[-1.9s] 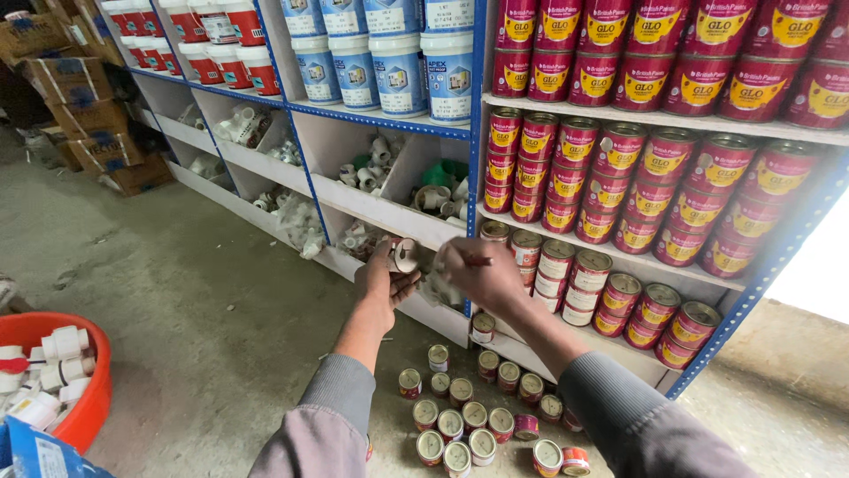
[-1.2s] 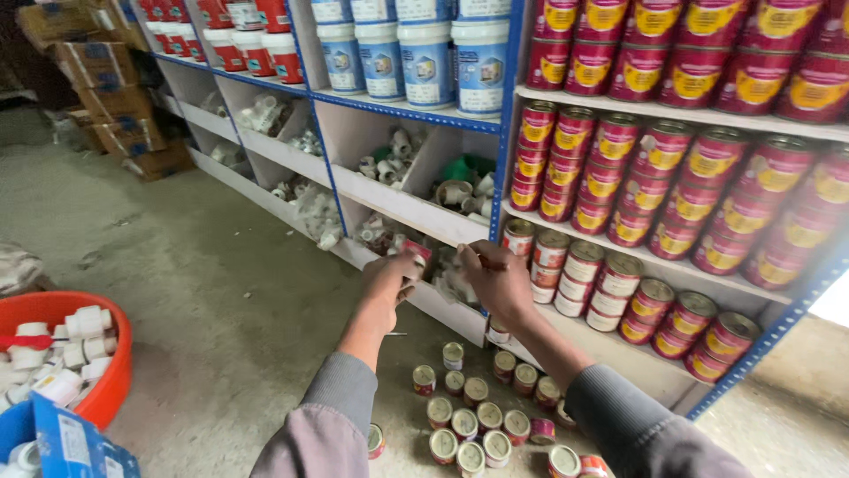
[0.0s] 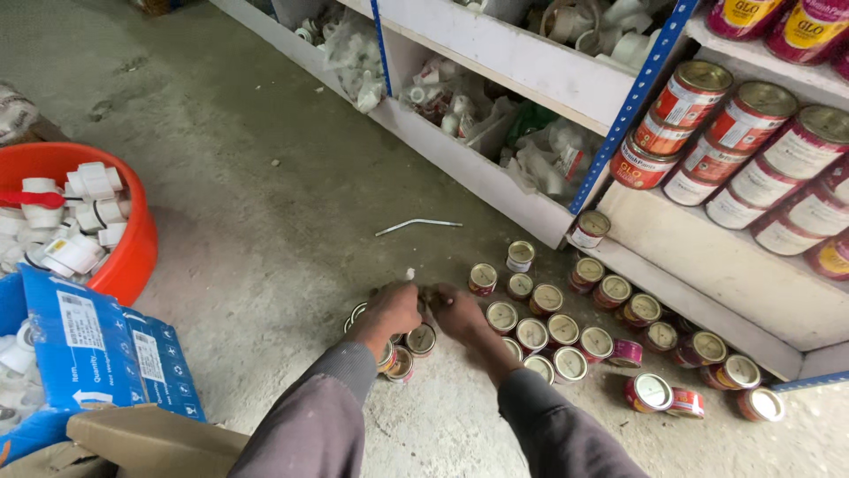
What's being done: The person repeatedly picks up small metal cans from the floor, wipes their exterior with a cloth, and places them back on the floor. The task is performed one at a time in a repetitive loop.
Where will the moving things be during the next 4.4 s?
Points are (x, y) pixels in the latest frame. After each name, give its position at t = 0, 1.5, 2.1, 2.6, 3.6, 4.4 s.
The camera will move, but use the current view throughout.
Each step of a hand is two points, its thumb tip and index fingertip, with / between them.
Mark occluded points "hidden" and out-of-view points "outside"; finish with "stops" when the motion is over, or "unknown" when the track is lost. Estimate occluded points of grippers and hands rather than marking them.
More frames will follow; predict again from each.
paintbrush with dark red handle: (432, 297) (694, 125) (651, 145) (698, 109) (737, 99) (676, 124)
small red paint can: (500, 317) (569, 163) (562, 169) (545, 153) (554, 144) (588, 157)
left hand: (410, 311)/(410, 301) (559, 179)/(580, 137) (533, 180)/(576, 149) (552, 180)/(556, 130) (563, 169)/(566, 122) (578, 169)/(600, 127)
right hand: (429, 296)/(423, 293) (736, 58)/(677, 115) (660, 102)/(632, 160) (659, 103)/(651, 162) (708, 65)/(717, 150) (654, 78)/(651, 139)

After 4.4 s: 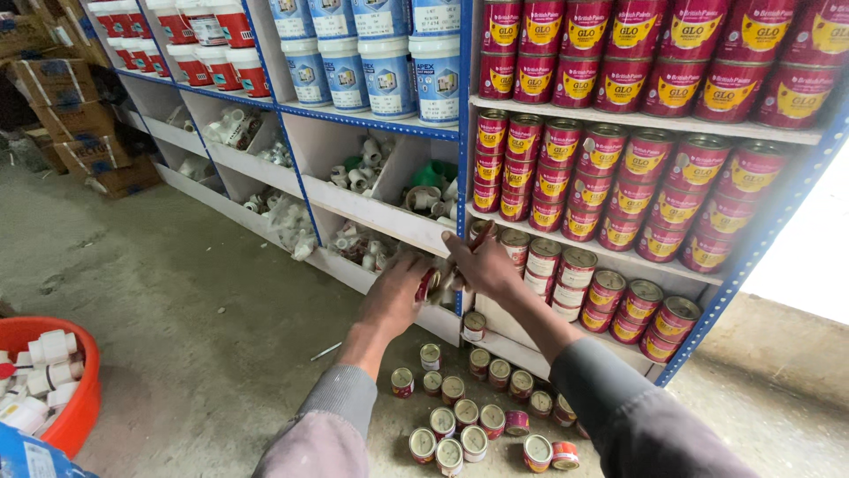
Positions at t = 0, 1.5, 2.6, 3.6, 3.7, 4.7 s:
paintbrush with dark red handle: (462, 263) (455, 253) (457, 265) (465, 242) (464, 246) (458, 246)
small red paint can: (427, 284) (426, 282) (412, 282) (414, 273) (419, 277) (410, 262)
left hand: (422, 292)/(430, 267) (425, 288)/(430, 262) (416, 293)/(419, 262) (426, 290)/(415, 264) (429, 292)/(420, 265) (426, 268)/(415, 255)
right hand: (442, 242)/(454, 271) (434, 236)/(449, 272) (447, 247)/(451, 278) (467, 219)/(460, 235) (459, 215)/(447, 243) (470, 215)/(457, 238)

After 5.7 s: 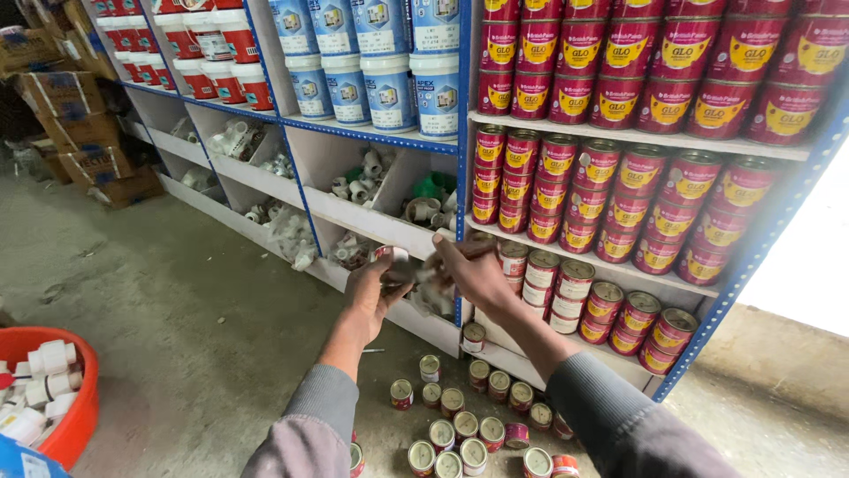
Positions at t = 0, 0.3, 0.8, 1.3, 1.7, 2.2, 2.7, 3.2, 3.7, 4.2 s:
paintbrush with dark red handle: (451, 260) (449, 255) (444, 278) (458, 257) (447, 263) (452, 262) (442, 274) (455, 252) stops
left hand: (388, 250)/(396, 261) (383, 251)/(390, 262) (375, 247)/(386, 266) (381, 245)/(386, 268) (378, 248)/(386, 272) (375, 250)/(385, 271) (383, 250)/(385, 269) (385, 247)/(389, 268) (375, 248)/(377, 261) (374, 251)/(380, 268)
right hand: (430, 239)/(430, 265) (433, 237)/(424, 249) (436, 247)/(430, 274) (442, 239)/(426, 262) (440, 242)/(429, 263) (437, 245)/(425, 255) (439, 242)/(429, 263) (458, 227)/(441, 250) (447, 238)/(434, 250) (441, 240)/(432, 257)

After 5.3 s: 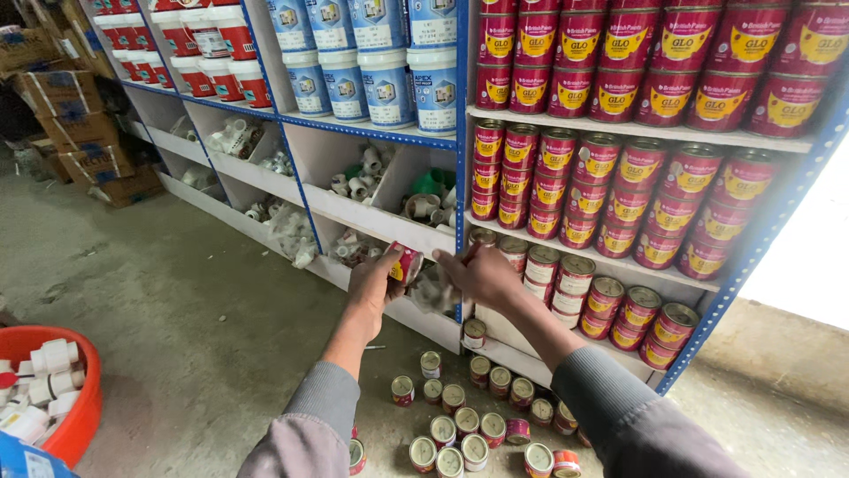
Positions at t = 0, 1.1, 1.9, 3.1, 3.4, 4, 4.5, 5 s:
paintbrush with dark red handle: (459, 266) (422, 308) (355, 425) (438, 409) (439, 426) (438, 278) (452, 274) (447, 268)
small red paint can: (403, 264) (381, 323) (326, 423) (346, 426) stops
small red paint can: (443, 430) (443, 430) (443, 430) (443, 430) (428, 432) (409, 299) (405, 302) (396, 303)
left hand: (405, 248)/(401, 261) (393, 340)/(386, 312) (328, 443)/(322, 427) (422, 439)/(422, 413) (424, 444)/(421, 415) (411, 317)/(413, 284) (405, 318)/(407, 290) (401, 320)/(404, 286)
right hand: (442, 255)/(454, 285) (407, 312)/(406, 316) (349, 420)/(347, 414) (442, 430)/(446, 428) (446, 445)/(441, 434) (423, 276)/(423, 283) (453, 257)/(438, 274) (437, 257)/(434, 290)

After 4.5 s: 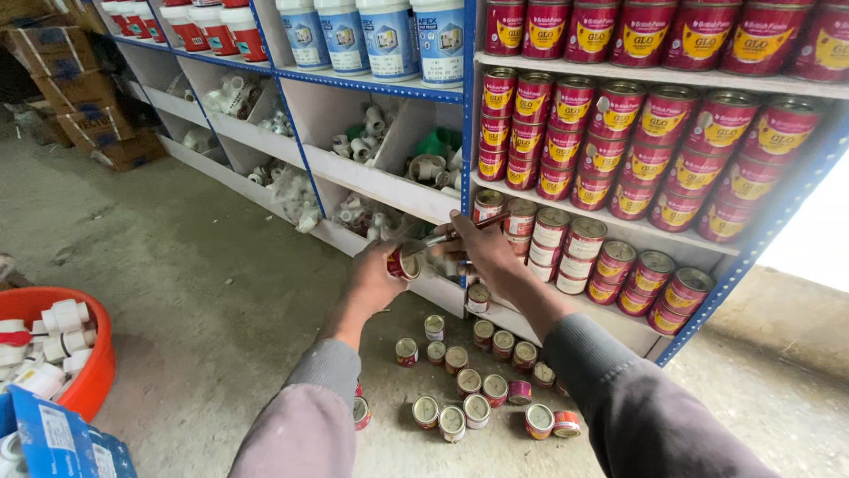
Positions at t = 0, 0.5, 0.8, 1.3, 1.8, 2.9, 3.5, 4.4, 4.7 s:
paintbrush with dark red handle: (451, 235) (447, 229) (448, 227) (446, 211) (460, 209) (457, 226) (439, 223) (455, 223) (449, 224)
left hand: (404, 279)/(406, 251) (400, 281)/(403, 247) (400, 278)/(407, 248) (407, 275)/(407, 245) (399, 266)/(409, 235) (400, 274)/(415, 240) (403, 270)/(407, 241) (405, 265)/(404, 233) (402, 267)/(398, 237)
right hand: (453, 217)/(437, 235) (436, 218)/(433, 251) (433, 224)/(433, 252) (431, 204)/(428, 232) (430, 210)/(447, 243) (439, 221)/(444, 259) (418, 215)/(418, 241) (435, 217)/(449, 249) (430, 221)/(431, 248)

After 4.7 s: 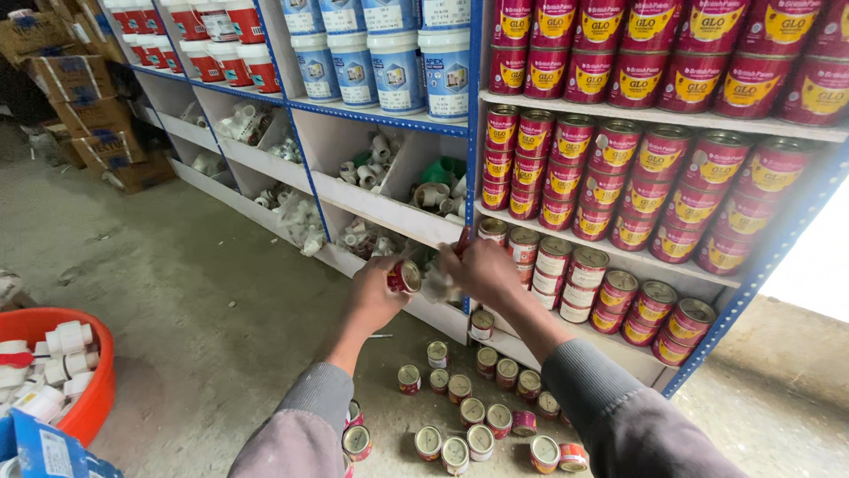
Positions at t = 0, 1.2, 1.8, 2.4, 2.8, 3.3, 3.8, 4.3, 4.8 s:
paintbrush with dark red handle: (456, 252) (460, 262) (467, 232) (449, 266) (445, 262) (453, 242) (441, 243) (436, 243) (434, 266)
small red paint can: (403, 278) (407, 276) (403, 270) (389, 254) (386, 254) (383, 252) (385, 254) (381, 248) (383, 246)
left hand: (409, 293)/(405, 263) (416, 290)/(410, 260) (415, 287)/(406, 258) (399, 249)/(389, 252) (386, 242)/(383, 244) (379, 243)/(386, 255) (375, 234)/(386, 251) stops
right hand: (437, 249)/(438, 275) (451, 242)/(454, 272) (470, 218)/(456, 236) (434, 238)/(427, 265) (430, 237)/(420, 264) (449, 216)/(431, 240) (427, 226)/(416, 236) (433, 219)/(417, 238) (427, 229)/(415, 262)

